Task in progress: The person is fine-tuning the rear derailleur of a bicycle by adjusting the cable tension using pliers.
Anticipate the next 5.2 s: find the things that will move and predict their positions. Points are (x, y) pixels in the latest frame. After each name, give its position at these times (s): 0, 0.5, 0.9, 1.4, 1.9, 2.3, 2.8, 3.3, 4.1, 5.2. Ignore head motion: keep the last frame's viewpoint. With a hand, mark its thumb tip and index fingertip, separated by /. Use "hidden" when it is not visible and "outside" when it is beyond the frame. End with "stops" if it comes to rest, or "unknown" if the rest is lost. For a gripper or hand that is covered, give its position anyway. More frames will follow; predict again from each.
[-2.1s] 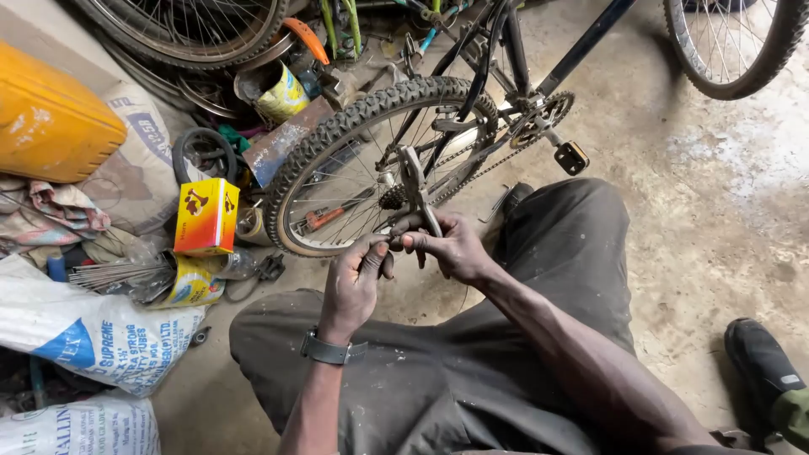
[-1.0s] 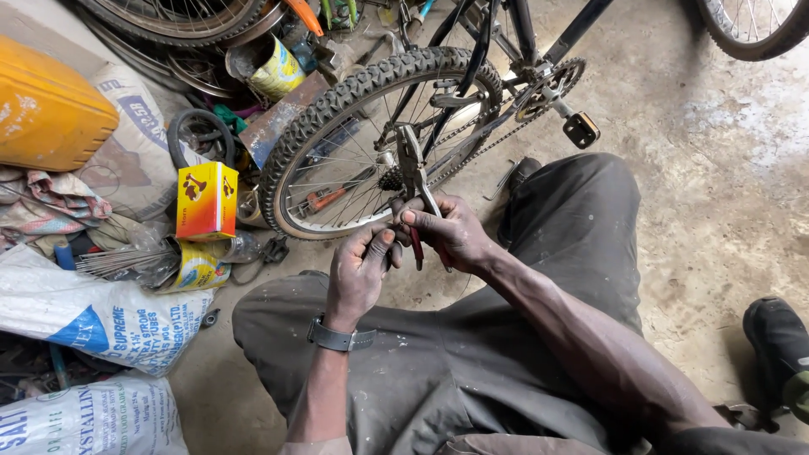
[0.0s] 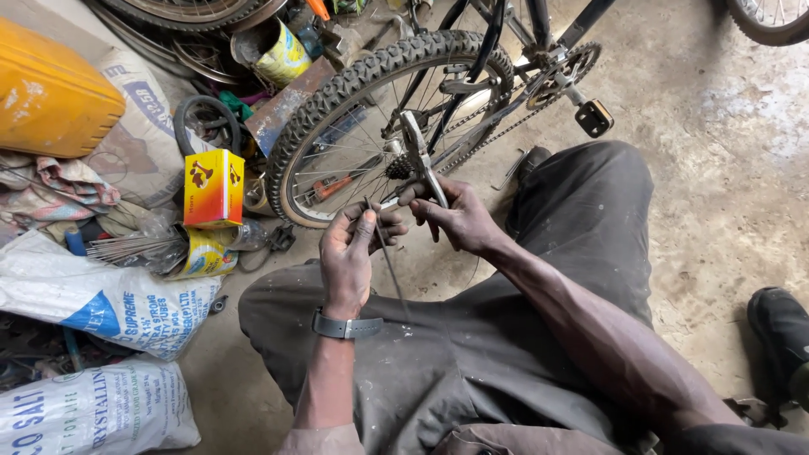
red-handled pliers: (423, 171) (402, 206) (401, 212) (418, 193) (412, 195) (412, 188) (403, 193) (427, 177) (418, 191) (443, 238)
short black cable housing: (391, 265) (347, 218) (375, 227) (354, 223) (347, 219) (342, 211) (371, 219) (383, 213) (365, 230) (341, 208)
left hand: (368, 211)/(379, 208) (314, 204)/(313, 200) (374, 223)/(372, 207) (340, 216)/(343, 209) (336, 214)/(337, 206) (349, 208)/(346, 186) (359, 211)/(381, 194) (370, 223)/(388, 205) (364, 225)/(374, 222) (328, 204)/(337, 197)
right hand: (409, 202)/(408, 199) (396, 234)/(406, 239) (396, 240)/(403, 244) (405, 208)/(412, 220) (403, 207)/(407, 225) (397, 225)/(398, 218) (398, 233)/(401, 227) (410, 209)/(408, 206) (402, 218)/(410, 222) (449, 253)/(457, 250)

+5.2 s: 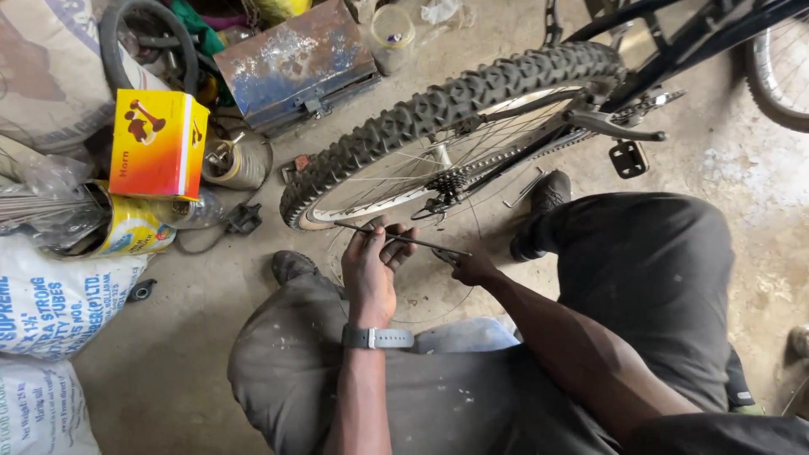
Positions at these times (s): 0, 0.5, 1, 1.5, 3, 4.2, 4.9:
short black cable housing: (392, 236) (388, 236) (436, 272) hidden (418, 281) (430, 290) (446, 280)
thin gear cable with white sleeve: (477, 234) (477, 234) (487, 259) outside hidden outside outside
left hand: (376, 228)/(387, 219) (366, 228)/(375, 220) (437, 251)/(446, 240) (430, 241)/(438, 251) (437, 251)/(438, 237) (434, 246)/(455, 255) (446, 249)/(461, 249)
right hand: (451, 274)/(457, 270) (451, 235)/(475, 221) (443, 247)/(438, 252) (459, 275)/(459, 284) (513, 279)/(491, 262) (487, 279)/(485, 279) (489, 273)/(482, 268)

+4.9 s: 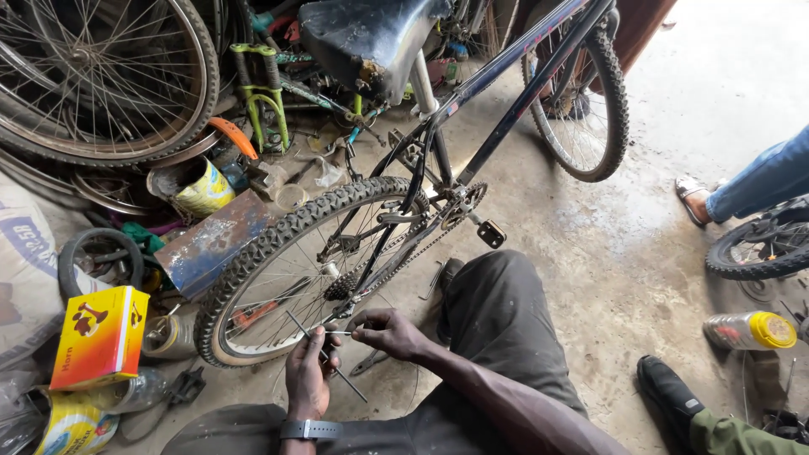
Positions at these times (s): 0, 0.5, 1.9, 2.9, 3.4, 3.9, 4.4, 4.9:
short black cable housing: (326, 356) (327, 344) (330, 334) (333, 337) (329, 339) (365, 351) (339, 359) (313, 368)
thin gear cable with white sleeve: (338, 332) (336, 331) (365, 358) (365, 359) (365, 360) (358, 315) (352, 276) (305, 314)
left hand: (318, 330)/(332, 327) (312, 328)/(330, 325) (326, 334)/(336, 320) (329, 337)/(341, 340) (320, 337)/(335, 341) (371, 355)/(386, 345) (358, 345)/(364, 343) (314, 330)/(330, 330)
right hand: (355, 337)/(351, 336) (355, 334)/(352, 335) (376, 321)/(367, 310) (377, 319)/(375, 310) (374, 319)/(371, 310) (407, 286)/(389, 293) (531, 304)/(509, 294) (329, 375)/(325, 338)

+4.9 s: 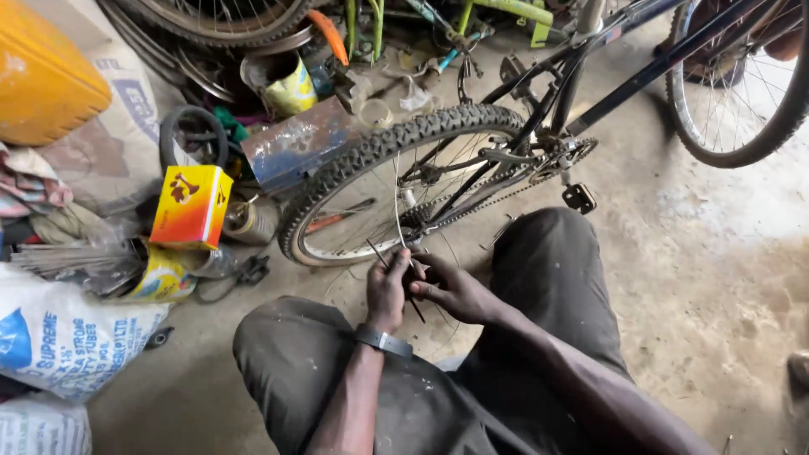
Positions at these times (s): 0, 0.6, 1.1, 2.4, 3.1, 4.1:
short black cable housing: (396, 279) (401, 277) (405, 275) (416, 272) (450, 306) (442, 324)
thin gear cable with white sleeve: (399, 227) (447, 262) (438, 261) (498, 252) (410, 230) (431, 206)
left hand: (404, 245)/(418, 250) (343, 274)/(346, 276) (414, 282)/(409, 279) (424, 278)/(419, 297) (445, 316)/(447, 319) (434, 334)/(438, 337)
right hand: (412, 289)/(412, 256) (460, 264)/(456, 256) (451, 296)/(451, 290) (521, 222)/(514, 212) (443, 238)/(422, 233) (436, 240)/(419, 256)

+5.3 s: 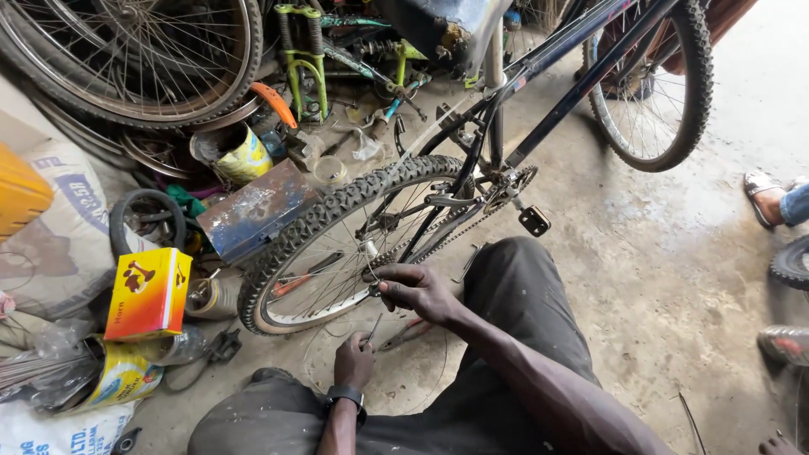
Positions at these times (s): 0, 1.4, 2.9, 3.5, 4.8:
short black cable housing: (370, 332) (355, 326) (393, 327) (370, 339) (375, 342)
thin gear cable with white sleeve: (369, 246) (412, 309) hidden hidden hidden
medium black cable housing: hidden hidden (444, 293) (405, 335) (490, 263)
left hand: (369, 345)/(369, 337) (346, 316)/(345, 305) (414, 339)/(407, 354) (361, 317)/(371, 295) (365, 323)/(372, 306)
right hand: (381, 288)/(367, 279) (412, 292)/(409, 278) (437, 311)/(422, 294) (404, 334)/(395, 337) (485, 271)/(476, 257)

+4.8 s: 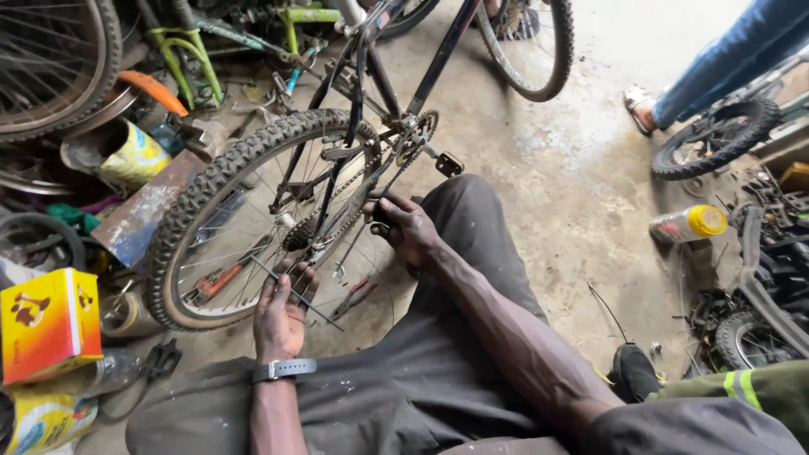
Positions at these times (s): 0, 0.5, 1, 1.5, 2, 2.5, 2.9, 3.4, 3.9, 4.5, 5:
short black cable housing: (297, 294) (295, 293) (293, 295) (292, 298) (309, 317) (289, 306) (294, 310) (305, 318) hidden hidden (298, 329)
medium black cable housing: (386, 192) (416, 175) (409, 177) (401, 182) (348, 233) (353, 225) (348, 233) (351, 247) (369, 245) (353, 259) (312, 234)
long black cable housing: hidden hidden hidden hidden hidden hidden hidden hidden (561, 290) (340, 276) (280, 237)
left hand: (282, 279)/(286, 262) (281, 277)/(283, 259) (278, 278)/(280, 261) (275, 281)/(279, 265) (284, 273)/(312, 267) (297, 279)/(303, 273) (297, 279)/(307, 272) (315, 280)/(322, 276) (482, 322)/(478, 289) (341, 291)/(336, 284) (307, 312)/(315, 306)
right hand: (382, 200)/(372, 190) (404, 188)/(402, 186) (402, 188)/(395, 180) (396, 189)/(391, 179) (362, 217)/(357, 209) (397, 179)/(391, 177) (377, 191)/(371, 192) (356, 225)/(350, 227) (369, 218)/(364, 222) (351, 228)/(346, 215) (311, 244)/(295, 236)

